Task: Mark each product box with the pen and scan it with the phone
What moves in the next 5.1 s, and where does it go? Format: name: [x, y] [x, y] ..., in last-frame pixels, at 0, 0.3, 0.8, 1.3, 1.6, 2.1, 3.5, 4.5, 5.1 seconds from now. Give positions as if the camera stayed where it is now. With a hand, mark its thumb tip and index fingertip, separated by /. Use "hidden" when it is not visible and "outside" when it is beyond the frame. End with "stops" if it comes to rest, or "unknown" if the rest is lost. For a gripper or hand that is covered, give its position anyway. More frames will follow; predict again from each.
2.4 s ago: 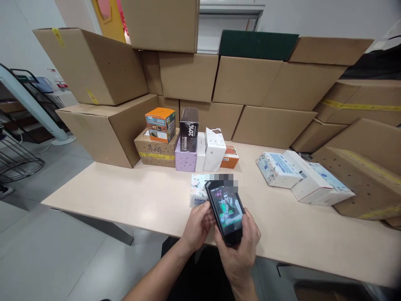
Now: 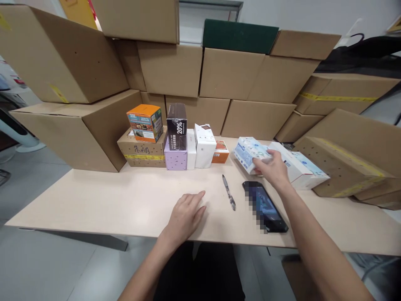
small orange and green box: [220, 152] [220, 152] [219, 152] [227, 148] [230, 170] [201, 194] [204, 190] [201, 193] [210, 196]
left hand: [203, 207]/[206, 193] [203, 208]/[207, 195] [204, 209]/[208, 198] [203, 209]/[208, 199] [190, 198]/[189, 185] [182, 191]/[181, 183] [184, 200]/[188, 188] [187, 195]/[182, 173] [197, 207]/[196, 182]

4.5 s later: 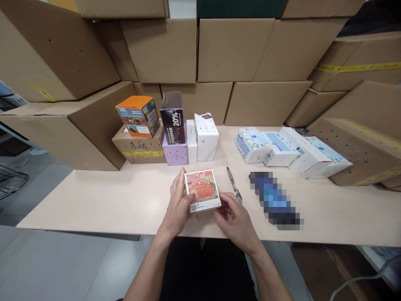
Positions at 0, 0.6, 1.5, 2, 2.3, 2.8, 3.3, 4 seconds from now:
clear and black pen: [234, 185] [234, 185] [234, 185] [251, 190] [243, 190] [257, 190] [230, 181] [225, 182]
small orange and green box: [202, 191] [211, 195] [199, 189] [201, 191] [212, 195] [207, 195] [205, 194] [203, 193]
left hand: [188, 192]/[182, 169] [199, 206]/[197, 177] [185, 189]/[190, 176] [199, 204]/[190, 171] [202, 196]/[189, 174] [191, 195]/[192, 182] [204, 208]/[208, 201] [204, 208]/[209, 203]
right hand: [215, 210]/[212, 196] [229, 198]/[230, 185] [229, 186]/[220, 181] [243, 184]/[249, 182] [235, 188]/[234, 180] [246, 181]/[252, 180] [215, 177]/[213, 175] [211, 180]/[208, 187]

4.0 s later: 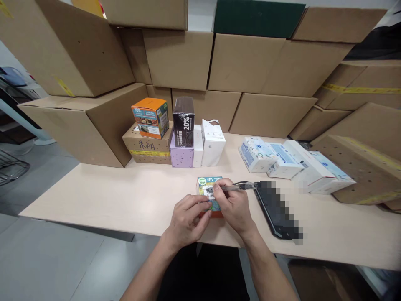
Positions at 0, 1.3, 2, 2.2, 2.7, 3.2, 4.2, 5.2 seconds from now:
black rugged scanner phone: [277, 210] [277, 210] [274, 209] [273, 208] [270, 204] [233, 205] [230, 203] [229, 204]
clear and black pen: [234, 187] [232, 198] [241, 200] stops
left hand: [208, 211]/[214, 207] [204, 199]/[209, 191] [201, 203]/[207, 193] [201, 210]/[209, 201] [215, 220]/[222, 213] [218, 221]/[215, 193] stops
right hand: [217, 185]/[213, 191] [238, 198]/[225, 183] [265, 219]/[292, 208] [266, 214]/[289, 205] [260, 215]/[290, 203] [226, 220]/[254, 204] [225, 220]/[250, 202] [224, 220]/[251, 201]

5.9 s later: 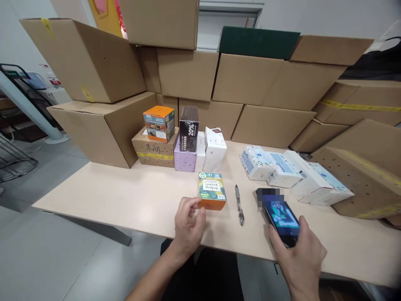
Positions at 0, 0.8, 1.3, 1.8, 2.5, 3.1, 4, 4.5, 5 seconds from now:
small orange and green box: [212, 191] [214, 189] [238, 163] [230, 158] [235, 159] [239, 161] stops
white Super Meal box: [215, 150] [215, 150] [215, 150] [215, 150] [229, 162] [209, 194] [207, 195] [208, 195] [209, 191]
left hand: [200, 209]/[202, 199] [199, 202]/[199, 191] [201, 203]/[201, 193] [203, 206]/[202, 194] [201, 203]/[200, 193] [177, 192]/[176, 179] [164, 194]/[175, 185] [179, 193]/[179, 184] [182, 202]/[169, 183]
right hand: [272, 225]/[302, 216] [205, 205]/[217, 187] [236, 168]/[246, 161] [225, 146]/[234, 140] [240, 163]/[252, 148] [232, 208]/[237, 178] [232, 225]/[235, 197] [231, 210]/[233, 194] [230, 216]/[236, 201]

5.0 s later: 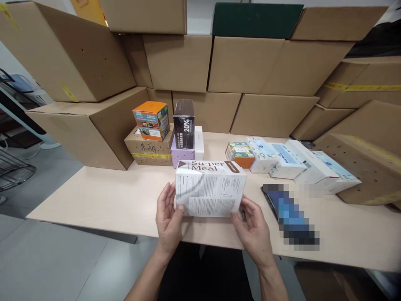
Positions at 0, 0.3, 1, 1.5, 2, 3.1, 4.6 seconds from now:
clear and black pen: [239, 204] [239, 204] [239, 204] [239, 204] [239, 204] [277, 199] [234, 193]
white Super Meal box: [210, 190] [209, 188] [211, 184] [214, 210] [211, 199] [212, 197] [207, 196]
left hand: [182, 204]/[167, 185] [182, 204]/[166, 184] [181, 204]/[162, 185] [177, 226]/[175, 205] [183, 225]/[171, 203] [214, 228]/[219, 216] [214, 226]/[219, 215]
right hand: [233, 214]/[238, 198] [232, 214]/[239, 195] [238, 217]/[242, 196] [249, 226]/[250, 207] [240, 226]/[240, 209] [262, 192]/[270, 186] [218, 189]/[218, 195]

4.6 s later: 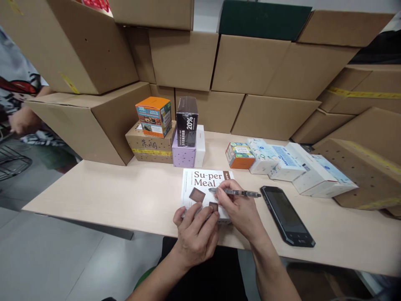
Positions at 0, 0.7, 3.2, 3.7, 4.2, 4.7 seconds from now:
clear and black pen: [236, 192] [235, 194] hidden [245, 193] stops
white Super Meal box: [207, 194] [206, 197] [220, 197] stops
left hand: [213, 224]/[219, 214] [215, 227]/[219, 215] [219, 293]/[205, 268] [228, 272]/[240, 251] [231, 243]/[237, 229] [232, 228]/[237, 217]

